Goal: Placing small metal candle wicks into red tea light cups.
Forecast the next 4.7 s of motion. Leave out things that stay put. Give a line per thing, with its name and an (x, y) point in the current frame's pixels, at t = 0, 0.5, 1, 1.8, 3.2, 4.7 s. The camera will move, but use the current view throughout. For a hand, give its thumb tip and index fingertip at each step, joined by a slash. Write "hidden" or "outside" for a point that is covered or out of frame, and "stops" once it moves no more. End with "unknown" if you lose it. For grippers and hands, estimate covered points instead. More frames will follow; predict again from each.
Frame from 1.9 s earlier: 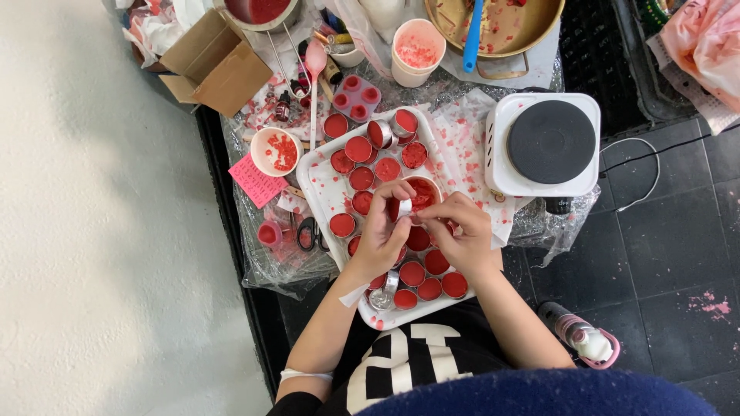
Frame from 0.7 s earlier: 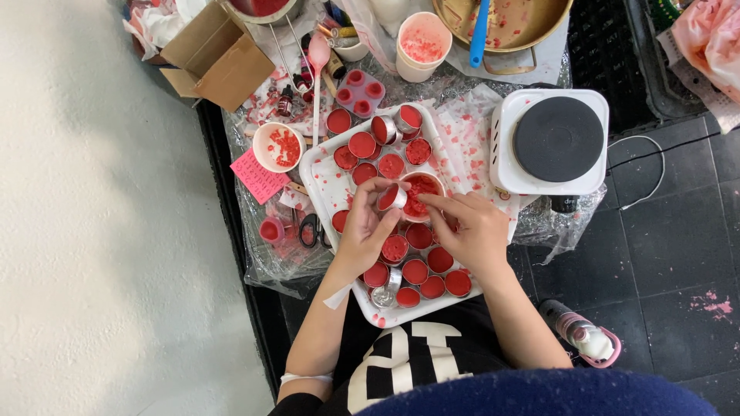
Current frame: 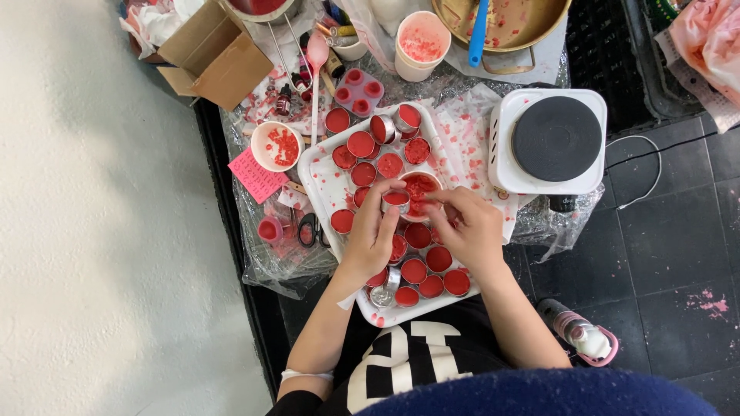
left hand: (395, 206)/(398, 183) (408, 210)/(404, 180) (414, 211)/(403, 175) (415, 212)/(403, 175) (413, 225)/(384, 171) (418, 216)/(395, 189)

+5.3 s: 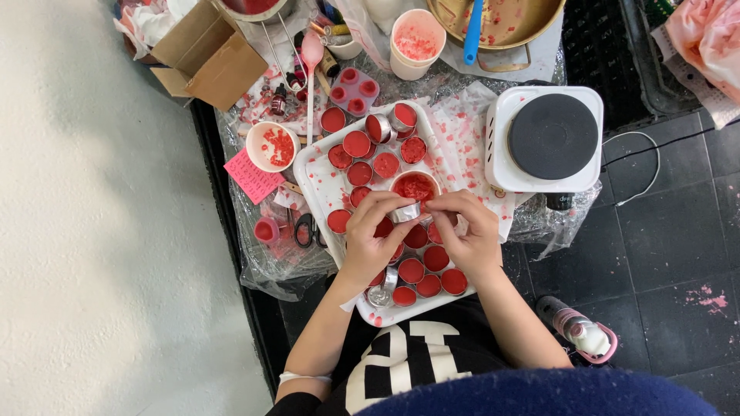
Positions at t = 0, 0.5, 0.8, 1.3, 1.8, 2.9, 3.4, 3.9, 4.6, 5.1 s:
left hand: (417, 222)/(408, 199) (415, 220)/(413, 206) (416, 223)/(414, 210) (420, 220)/(415, 201) (421, 219)/(418, 202) (418, 218)/(416, 198) (422, 223)/(413, 202) (422, 232)/(414, 210) (428, 228)/(421, 204) (427, 234)/(419, 211)

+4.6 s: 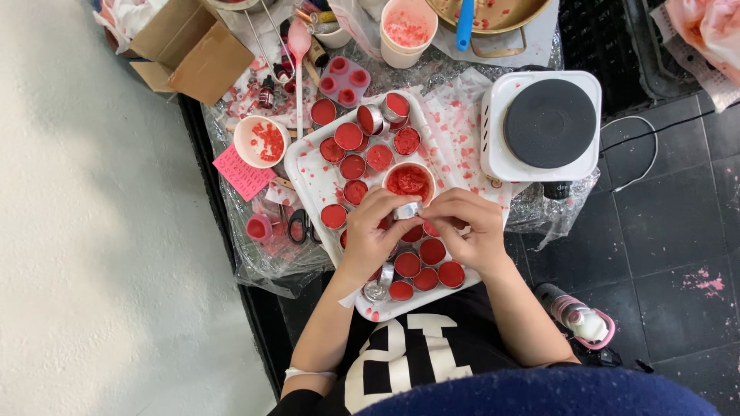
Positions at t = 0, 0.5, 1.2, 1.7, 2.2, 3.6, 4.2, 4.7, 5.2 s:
red tea light in metal cup: (353, 166) (353, 166) (353, 166) (353, 166) (353, 166) (350, 169) (371, 192) (400, 191) (400, 194)
left hand: (422, 221)/(414, 198) (421, 227)/(413, 204) (420, 226)/(412, 203) (416, 224)/(408, 200) (416, 224)/(407, 202) (345, 188)/(348, 170) (380, 213)/(364, 166) (409, 210)/(402, 179) (408, 206)/(402, 186)
right hand: (435, 218)/(425, 212) (436, 213)/(429, 207) (432, 215)/(426, 209) (431, 223)/(422, 216) (426, 221)/(420, 216) (411, 196)/(415, 188) (412, 200)/(417, 188) (425, 203)/(422, 194) (423, 204)/(419, 198)

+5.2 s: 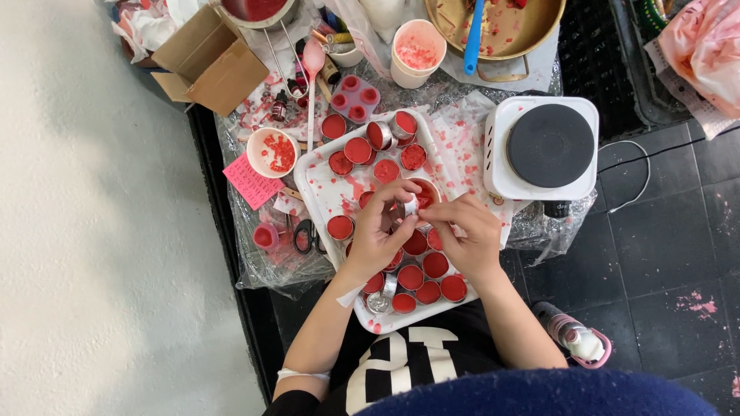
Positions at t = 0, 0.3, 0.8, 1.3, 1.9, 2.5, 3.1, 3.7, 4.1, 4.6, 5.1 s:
red tea light in metal cup: (408, 206) (404, 213) (399, 218) (395, 220) (391, 209) (397, 212) (401, 215) (386, 206) (390, 209) (401, 213) (403, 214)
left hand: (414, 217)/(409, 198) (413, 220)/(408, 208) (412, 223)/(404, 204) (408, 223)/(392, 208) (397, 227)/(386, 196) (409, 218)/(406, 193) (415, 220)/(413, 197) (361, 190)/(392, 192) (370, 198)/(399, 192) (386, 203)/(410, 203) (393, 211)/(411, 200)
right hand: (428, 216)/(425, 209) (426, 220)/(421, 212) (424, 224)/(418, 215) (422, 222)/(417, 213) (434, 210)/(421, 193) (425, 220)/(421, 210) (425, 215)/(423, 208) (427, 211)/(424, 198) (431, 205)/(425, 183) (429, 215)/(427, 207) (434, 216)/(429, 209)

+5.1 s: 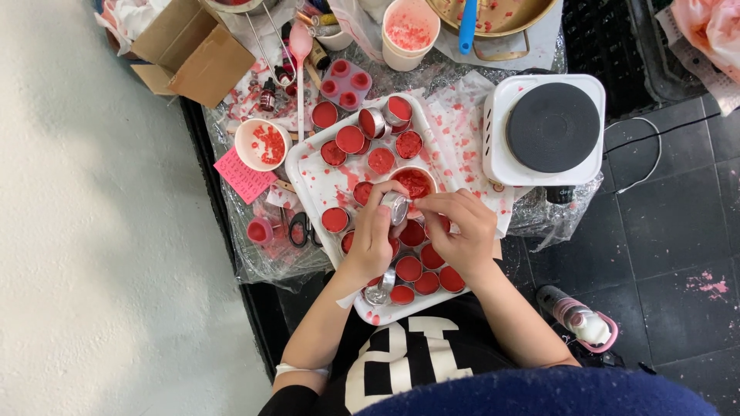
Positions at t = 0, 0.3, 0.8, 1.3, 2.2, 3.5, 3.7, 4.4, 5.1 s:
left hand: (385, 204)/(404, 193) (391, 208)/(410, 197) (382, 202)/(407, 196) (379, 203)/(409, 199) (386, 206)/(408, 197) (398, 222)/(412, 183) (391, 223)/(405, 181) (387, 229)/(401, 188) (382, 230)/(386, 195)
right hand: (427, 208)/(422, 202) (426, 205)/(421, 202) (429, 208)/(423, 203) (428, 208)/(425, 204) (423, 213)/(421, 207) (420, 212)/(418, 204) (427, 197)/(422, 187) (419, 204)/(423, 185) (410, 210)/(420, 202)

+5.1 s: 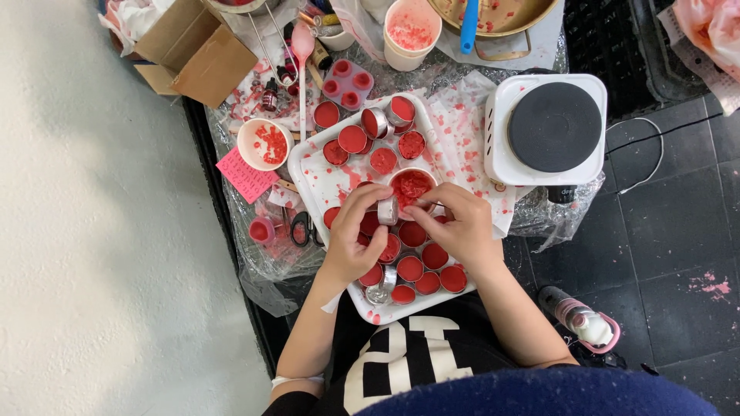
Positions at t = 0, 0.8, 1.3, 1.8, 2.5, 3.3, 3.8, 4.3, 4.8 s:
red tea light in metal cup: (386, 211) (389, 206) (349, 208) (333, 202) (311, 194) stops
pale red tea light in metal cup: (383, 159) (383, 159) (383, 159) (383, 159) (377, 179) (396, 193) stops
left hand: (383, 228)/(386, 193) (395, 219)/(393, 189) (359, 222)/(354, 187) (371, 170)/(373, 154) (377, 199)/(376, 157) (411, 209)/(395, 175) (410, 211)/(400, 179) (411, 207)/(403, 172) (412, 205)/(405, 173)
right hand: (410, 209)/(420, 200) (412, 213)/(407, 205) (414, 191)/(412, 181) (424, 186)/(425, 177) (432, 183)/(432, 174) (423, 204)/(421, 198) (426, 202)/(424, 193) stops

